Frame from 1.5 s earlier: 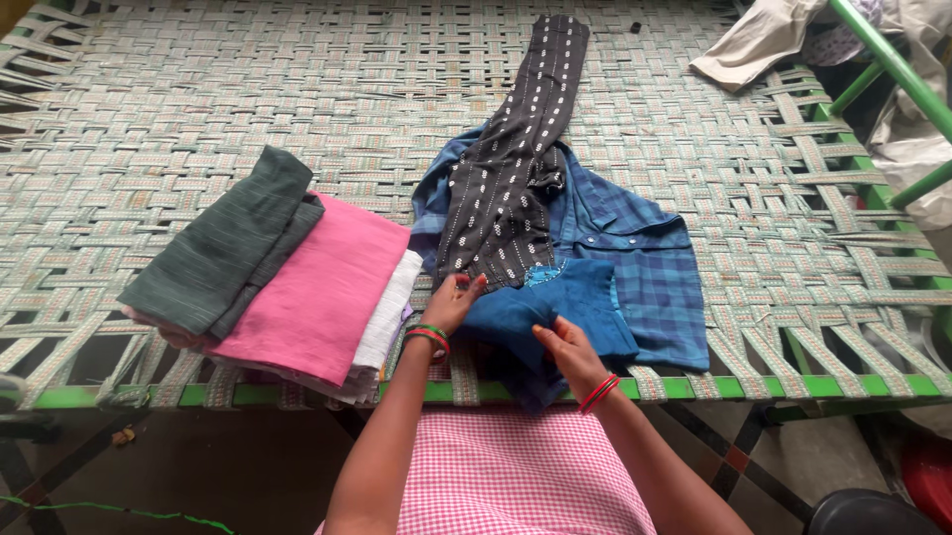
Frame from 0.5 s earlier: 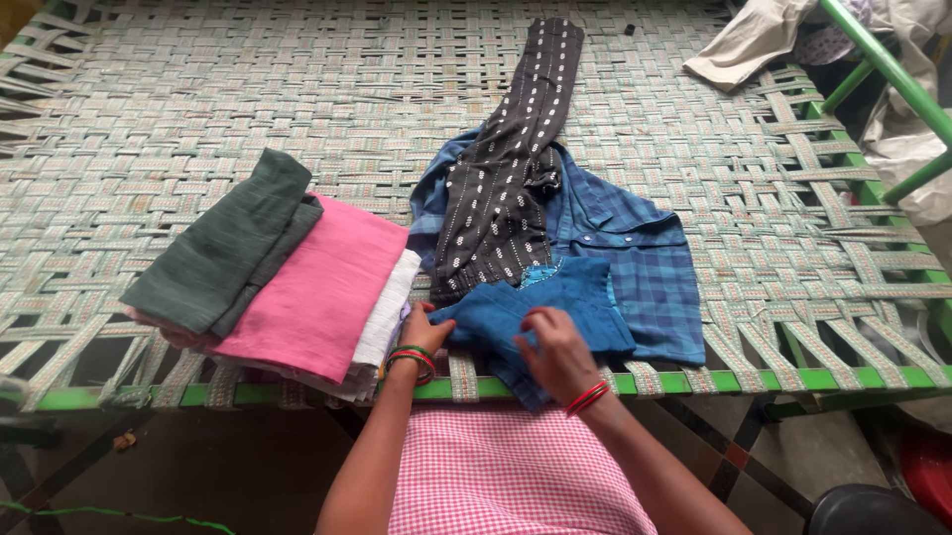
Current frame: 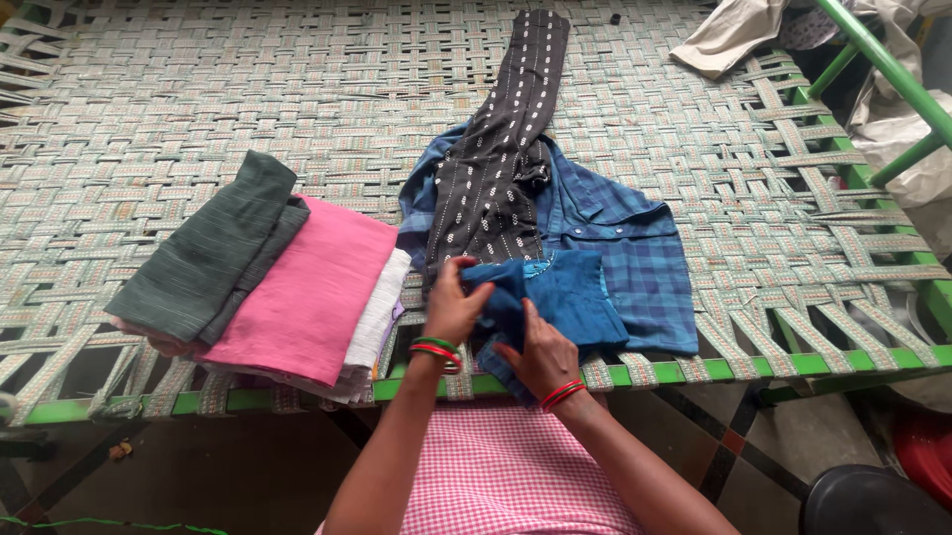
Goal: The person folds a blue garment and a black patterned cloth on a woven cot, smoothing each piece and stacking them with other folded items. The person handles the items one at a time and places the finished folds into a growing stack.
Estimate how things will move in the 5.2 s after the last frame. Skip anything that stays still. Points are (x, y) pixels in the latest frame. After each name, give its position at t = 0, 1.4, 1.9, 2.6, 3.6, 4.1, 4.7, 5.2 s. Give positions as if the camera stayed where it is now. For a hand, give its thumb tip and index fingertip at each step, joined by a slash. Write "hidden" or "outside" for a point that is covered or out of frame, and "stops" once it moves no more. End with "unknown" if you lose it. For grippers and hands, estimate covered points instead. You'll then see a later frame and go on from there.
teal blue blouse: (547, 299) (523, 289) (469, 329) (326, 301) (334, 280) (332, 282) (318, 282) (318, 282)
black cloth with white pattern: (501, 153) (501, 153) (501, 153) (501, 153) (501, 153) (498, 159) (503, 151) (523, 182)
left hand: (492, 286)/(473, 261) (496, 271)/(482, 275) (450, 285)/(461, 279) (305, 272)/(249, 228) (369, 277)/(343, 229) (363, 277)/(331, 234) (485, 306)/(469, 278) (573, 288)/(578, 254)
right hand: (503, 346)/(529, 303) (551, 316)/(577, 248) (510, 313)/(487, 308) (375, 294)/(380, 275) (357, 317)/(369, 267) (537, 267)/(548, 249) (542, 253)/(541, 252) (573, 283)/(565, 274)

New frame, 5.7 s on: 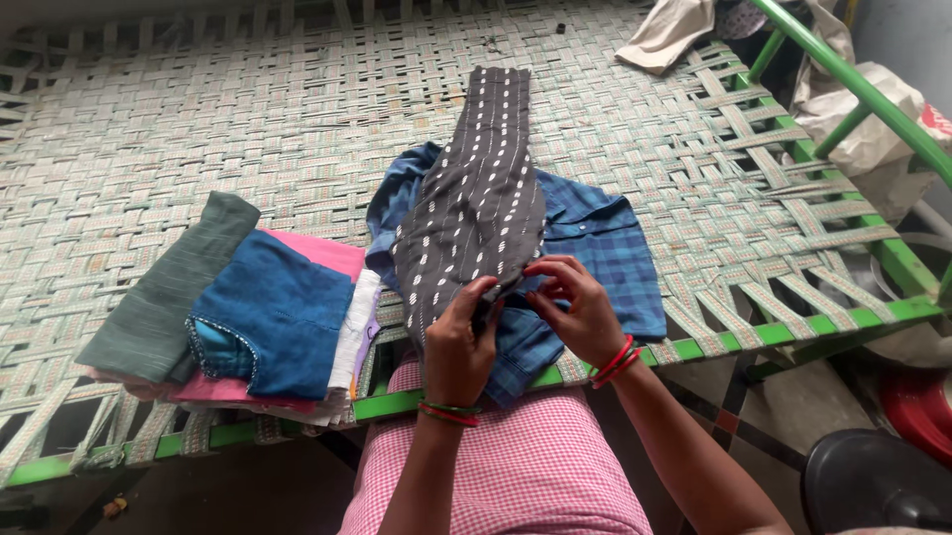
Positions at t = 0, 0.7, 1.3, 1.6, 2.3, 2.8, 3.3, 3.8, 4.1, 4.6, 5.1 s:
black cloth with white pattern: (478, 215) (490, 248) (488, 270) (511, 282) (485, 286) (483, 295) (469, 308) (502, 301) (499, 311) (455, 304) (452, 287)
left hand: (495, 307)/(489, 276) (516, 359)/(531, 336) (397, 318)/(391, 302) (501, 358)/(480, 297) (486, 352)/(483, 323) (480, 361)/(471, 333) (403, 324)/(393, 306) (504, 346)/(511, 291) (477, 326)/(480, 301) (427, 313)/(424, 287) (402, 283)/(398, 260)
right hand: (528, 297)/(527, 272) (545, 298)/(538, 279) (557, 284)/(558, 274) (526, 319)/(524, 304) (528, 311)/(522, 300) (531, 301)/(527, 276) (553, 273)/(554, 265) (508, 323)/(509, 311) (508, 331)/(512, 313) (537, 326)/(545, 322) (583, 305)/(582, 296)

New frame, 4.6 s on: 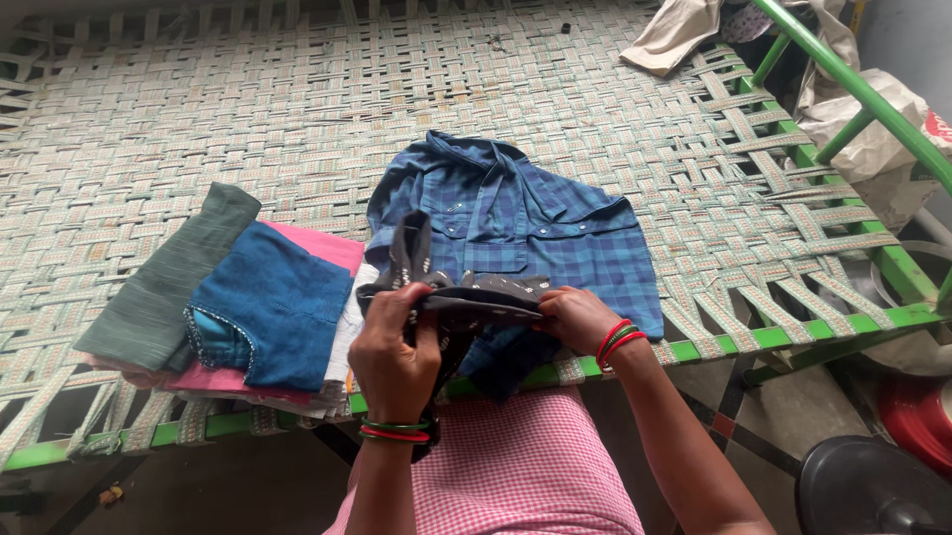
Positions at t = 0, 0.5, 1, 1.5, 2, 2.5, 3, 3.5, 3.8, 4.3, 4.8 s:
black cloth with white pattern: (454, 302) (451, 285) (496, 241) (496, 254) (494, 256) (488, 253) (485, 254) (484, 255) (483, 255) (481, 255) (504, 282)
left hand: (425, 309)/(423, 283) (401, 279)/(397, 256) (432, 224)/(403, 197) (533, 289)/(527, 275) (498, 281)/(501, 270) (499, 296)/(508, 284) (494, 289)/(488, 273) (513, 311)/(496, 271) (490, 286)/(469, 260) (515, 324)/(526, 272) (520, 343)/(538, 322)
right hand: (536, 325)/(544, 322) (583, 306)/(582, 297) (634, 257)/(640, 243) (551, 283)/(550, 254) (540, 283)/(522, 265) (521, 294)/(523, 258) (523, 289)/(510, 268) (533, 302)/(517, 279) (530, 307)/(516, 289) (523, 309)/(523, 264) (544, 296)/(542, 265)

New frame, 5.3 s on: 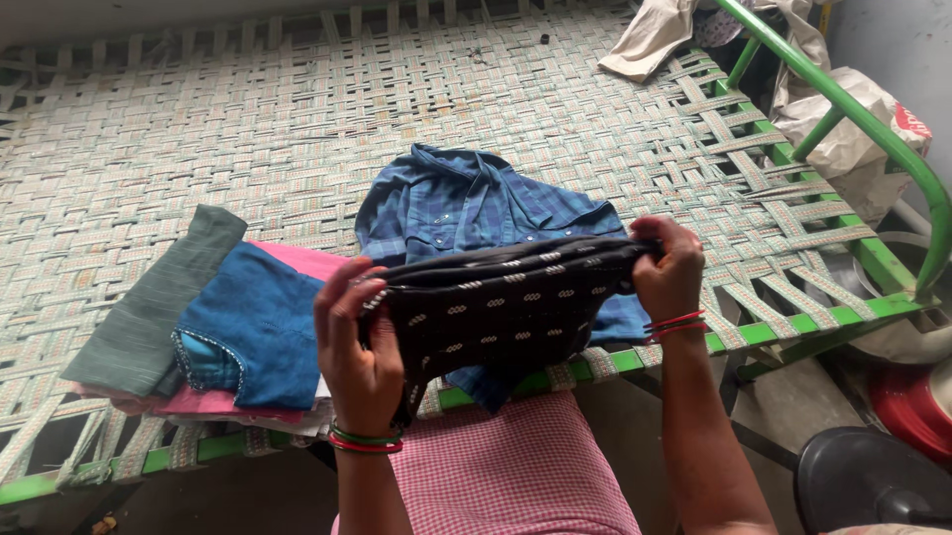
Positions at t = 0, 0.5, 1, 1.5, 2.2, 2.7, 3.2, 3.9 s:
black cloth with white pattern: (498, 306) (514, 299) (510, 312) (515, 317) (496, 311) (490, 305) (521, 274) (531, 288)
left hand: (380, 309)/(378, 284) (443, 319)/(447, 289) (503, 376)/(516, 356) (406, 367)/(397, 364) (414, 319)/(376, 309) (415, 314)/(393, 290) (420, 280)/(413, 238) (512, 323)/(495, 284)
right hand: (645, 252)/(636, 225) (581, 264)/(584, 234) (535, 318)/(527, 290) (649, 253)/(657, 248) (548, 283)/(551, 268) (593, 259)/(622, 247) (632, 253)/(621, 226) (556, 295)/(566, 269)

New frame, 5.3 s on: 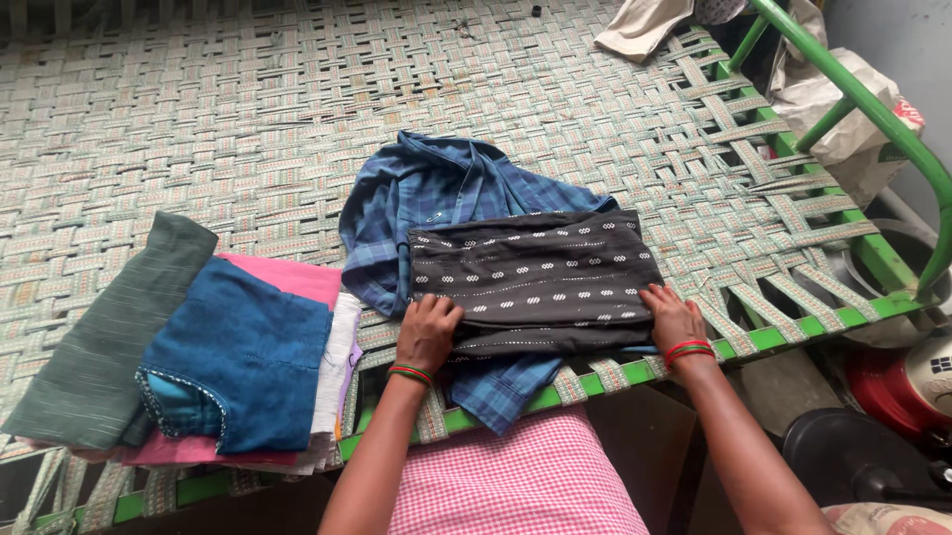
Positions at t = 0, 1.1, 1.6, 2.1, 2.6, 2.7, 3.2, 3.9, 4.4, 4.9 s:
left hand: (449, 319)/(458, 310) (518, 318)/(507, 280) (522, 284)/(507, 259) (466, 267)/(451, 238) unknown
right hand: (666, 311)/(645, 288) (521, 303)/(531, 269) (517, 294)/(524, 262) (508, 292)/(522, 260) (504, 273)/(537, 244) (528, 268)/(557, 240) (588, 258)/(616, 235) stops

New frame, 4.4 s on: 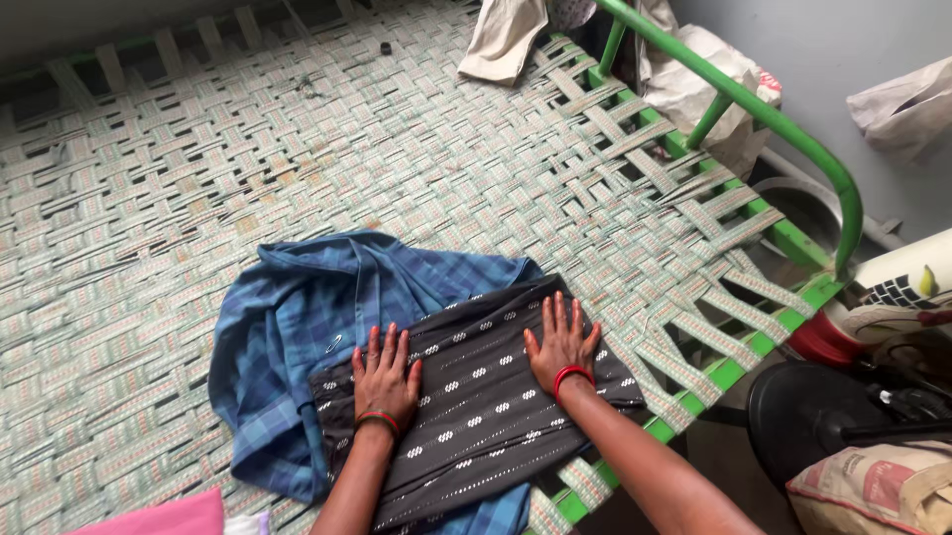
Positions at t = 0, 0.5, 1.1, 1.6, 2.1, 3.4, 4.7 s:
left hand: (418, 361)/(402, 329) (417, 362)/(401, 330) (416, 359)/(401, 329) (507, 402)/(489, 360) (407, 409)/(365, 375) (440, 364)/(400, 332) (448, 337)/(440, 300)

